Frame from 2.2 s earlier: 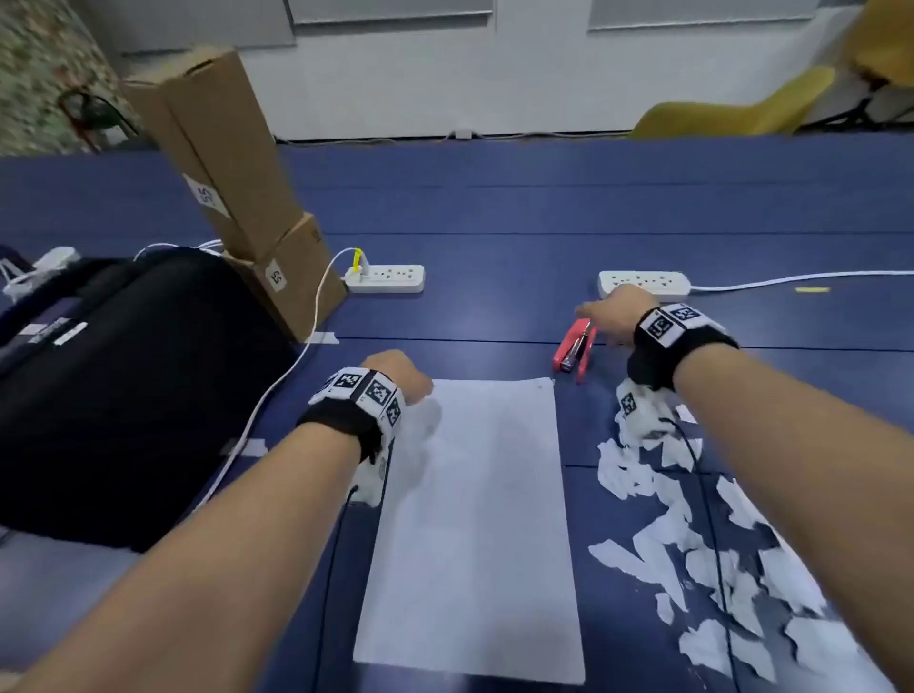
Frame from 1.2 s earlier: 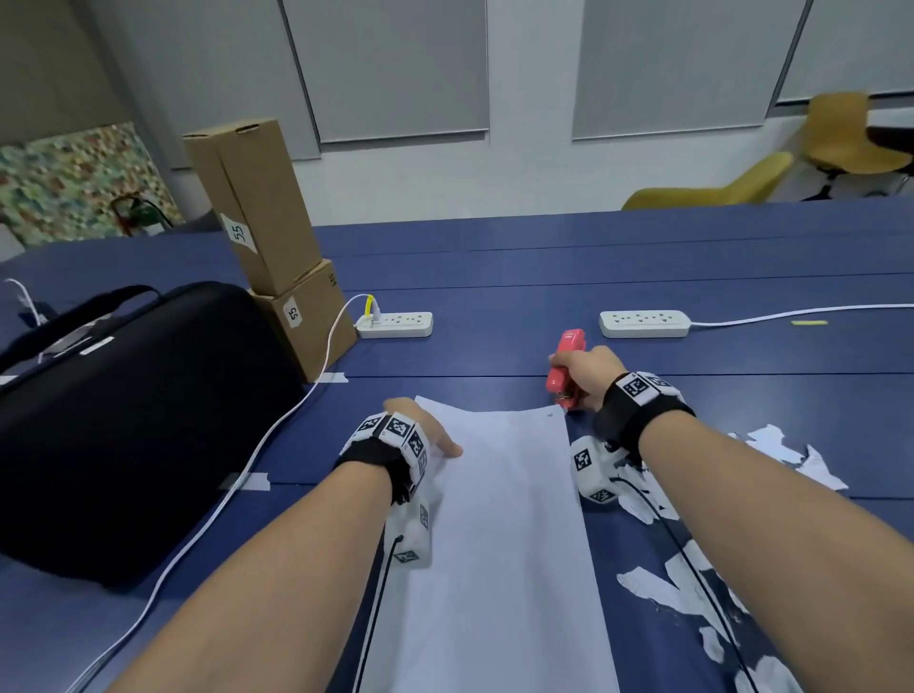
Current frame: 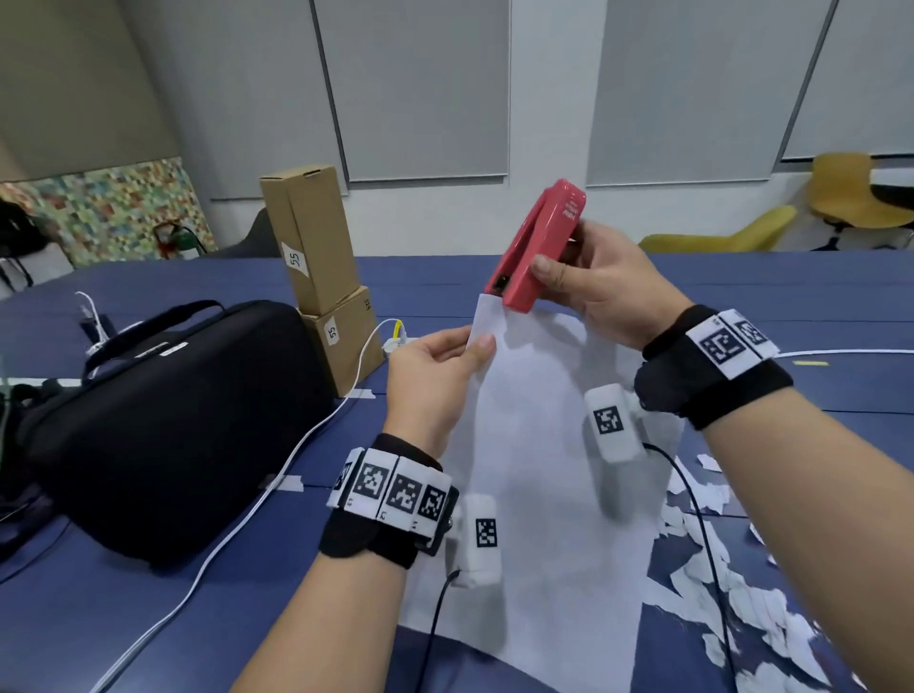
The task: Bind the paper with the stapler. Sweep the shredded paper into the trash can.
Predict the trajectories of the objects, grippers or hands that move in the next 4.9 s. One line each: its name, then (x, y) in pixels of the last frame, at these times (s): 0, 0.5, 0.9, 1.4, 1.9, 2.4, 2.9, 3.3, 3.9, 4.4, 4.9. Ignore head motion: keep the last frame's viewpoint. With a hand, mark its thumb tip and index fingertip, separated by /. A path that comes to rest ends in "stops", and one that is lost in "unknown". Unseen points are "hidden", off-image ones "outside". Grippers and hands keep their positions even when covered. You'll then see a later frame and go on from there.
red stapler: (537, 246) (520, 261) (597, 268) (616, 420) (619, 421) stops
stack of white paper sheets: (550, 479) (534, 495) (498, 480) (496, 453) (516, 381) (505, 393) stops
pile of shredded paper scraps: (728, 579) (728, 579) (728, 579) (728, 579) (728, 579) (728, 579) (728, 579) (728, 579) (728, 579) (728, 579) (800, 591)
left hand: (492, 342)/(490, 333) (486, 341)/(482, 333) (435, 343)/(429, 339) (428, 329)/(423, 325) (456, 391)/(448, 384) (452, 407)/(451, 415) (581, 529)/(556, 518) (598, 540)/(550, 514) (590, 529)/(555, 515) (779, 597)/(773, 570) outside
right hand: (532, 259)/(524, 240) (504, 286)/(507, 255) (576, 269)/(588, 274) (598, 357)/(616, 390) (563, 386)/(565, 387) (562, 386)/(562, 387) (604, 596)/(609, 609) outside outside outside outside

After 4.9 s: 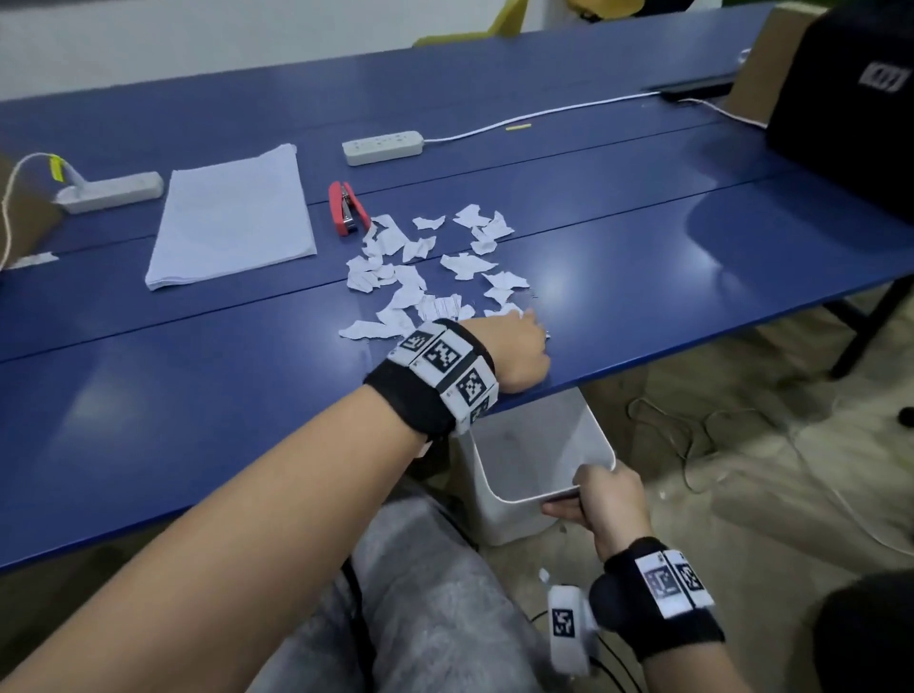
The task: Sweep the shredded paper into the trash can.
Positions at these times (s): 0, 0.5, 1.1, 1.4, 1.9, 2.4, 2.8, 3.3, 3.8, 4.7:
white trash can: (534, 460) (549, 459) (542, 460) (540, 462) (552, 481) (555, 472) (542, 461) (550, 456) (537, 463) (551, 464)
left hand: (532, 351)/(523, 342) (548, 364)/(540, 329) (478, 338)/(467, 300) (517, 372)/(498, 352) (597, 408)/(575, 400) (585, 414)/(581, 370) (491, 384)/(467, 347) (599, 453)/(587, 395) (429, 321)/(407, 313) (576, 376)/(573, 345)

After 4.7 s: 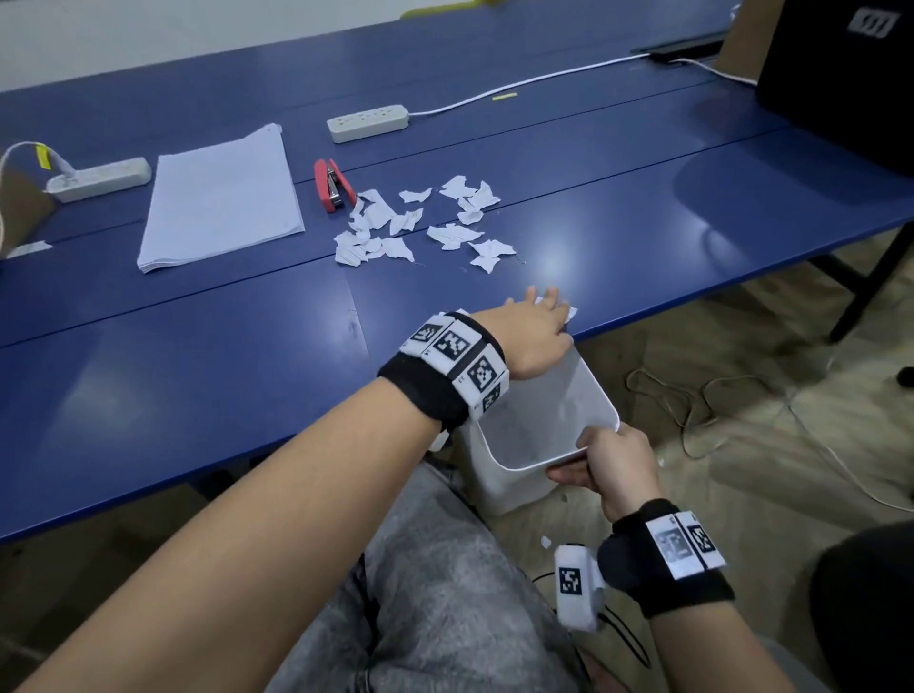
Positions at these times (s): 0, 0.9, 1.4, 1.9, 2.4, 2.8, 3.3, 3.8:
pile of shredded paper scraps: (421, 229) (421, 234) (422, 222) (443, 229) (443, 238) (425, 227) (410, 221) (410, 221)
left hand: (560, 336)/(559, 308) (521, 352)/(506, 322) (520, 284)/(506, 280) (533, 288)/(515, 278) (543, 284)/(538, 272) (588, 358)/(573, 320) (526, 327)/(509, 306) (497, 368)/(468, 321)
right hand: (586, 447)/(573, 433) (586, 446)/(571, 432) (579, 448)/(565, 435) (583, 449)/(569, 432) (590, 451)/(576, 431) (603, 454)/(586, 438) (601, 452)/(586, 434) (593, 453)/(581, 439)

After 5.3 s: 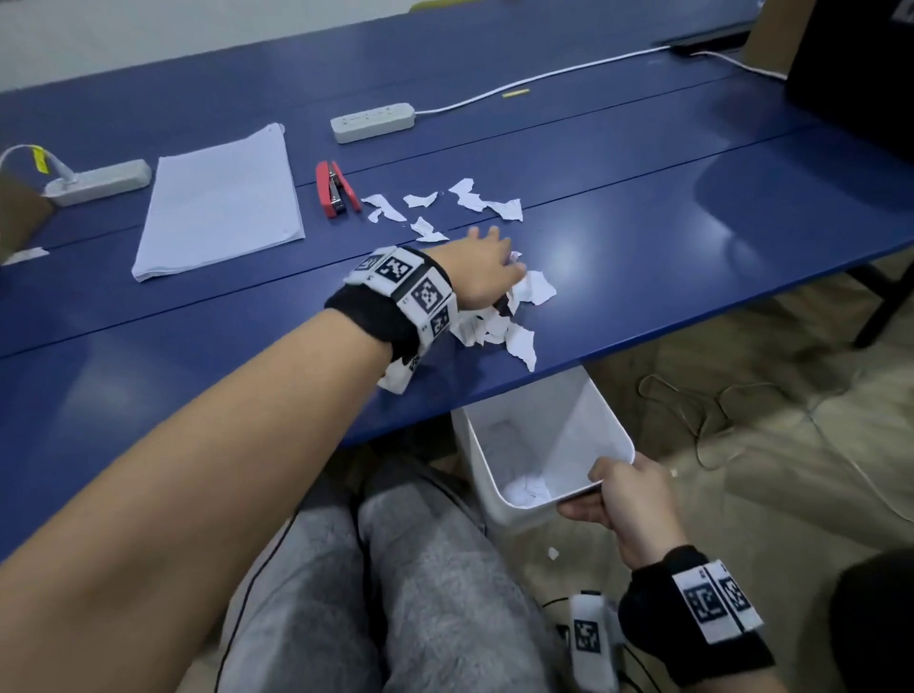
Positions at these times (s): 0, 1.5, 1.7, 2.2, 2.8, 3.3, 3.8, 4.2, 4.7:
white trash can: (543, 444) (563, 448) (544, 435) (542, 449) (544, 442) (549, 439) (547, 442) (552, 431) (554, 441)
pile of shredded paper scraps: (478, 279) (442, 214) (442, 214) (442, 214) (442, 214) (457, 208) (479, 243) (485, 255) (500, 275)
left hand: (518, 267)/(500, 256) (567, 422)/(542, 369) (589, 484)/(577, 432) (509, 450)/(493, 476) (565, 326)/(520, 337) (408, 211)/(397, 209) (483, 201)/(475, 195) (499, 208)/(484, 201) (499, 198)/(487, 173)
right hand: (599, 477)/(585, 459) (599, 481)/(584, 460) (603, 483)/(586, 467) (597, 483)/(582, 462) (596, 478)/(580, 461) (595, 469)/(582, 458) (599, 472)/(585, 459) (610, 458)/(595, 448) (604, 462)/(589, 448)

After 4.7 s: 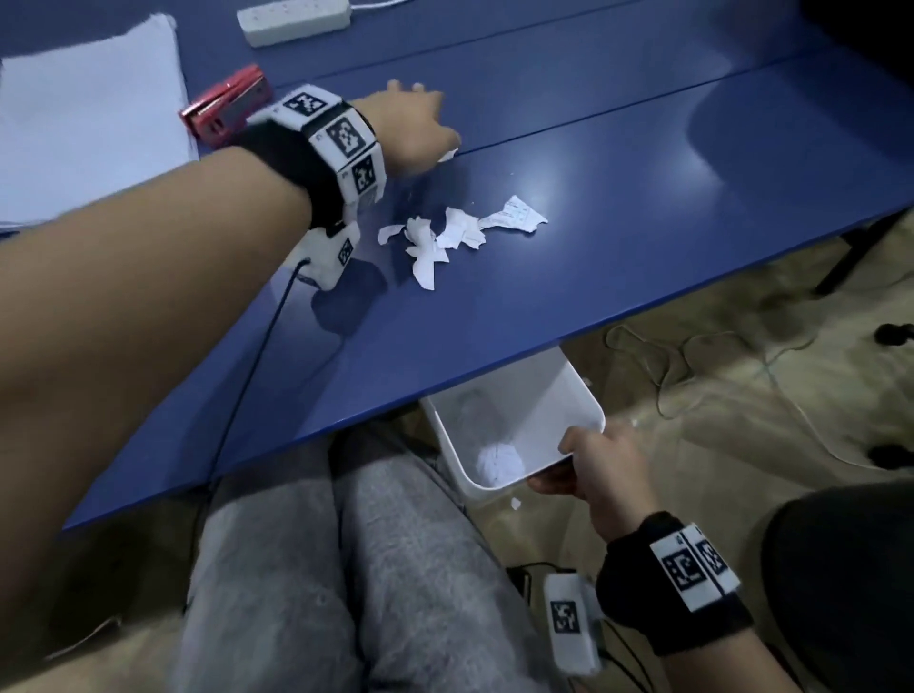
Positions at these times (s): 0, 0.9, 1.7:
white trash can: (514, 424) (516, 418) (525, 452)
pile of shredded paper scraps: (454, 233) (458, 249) (539, 393)
left hand: (451, 133)/(438, 96) (433, 169)/(417, 156) (566, 372)/(560, 328)
right hand: (567, 449)/(552, 432) (570, 445)/(556, 429) (591, 491)/(576, 470)

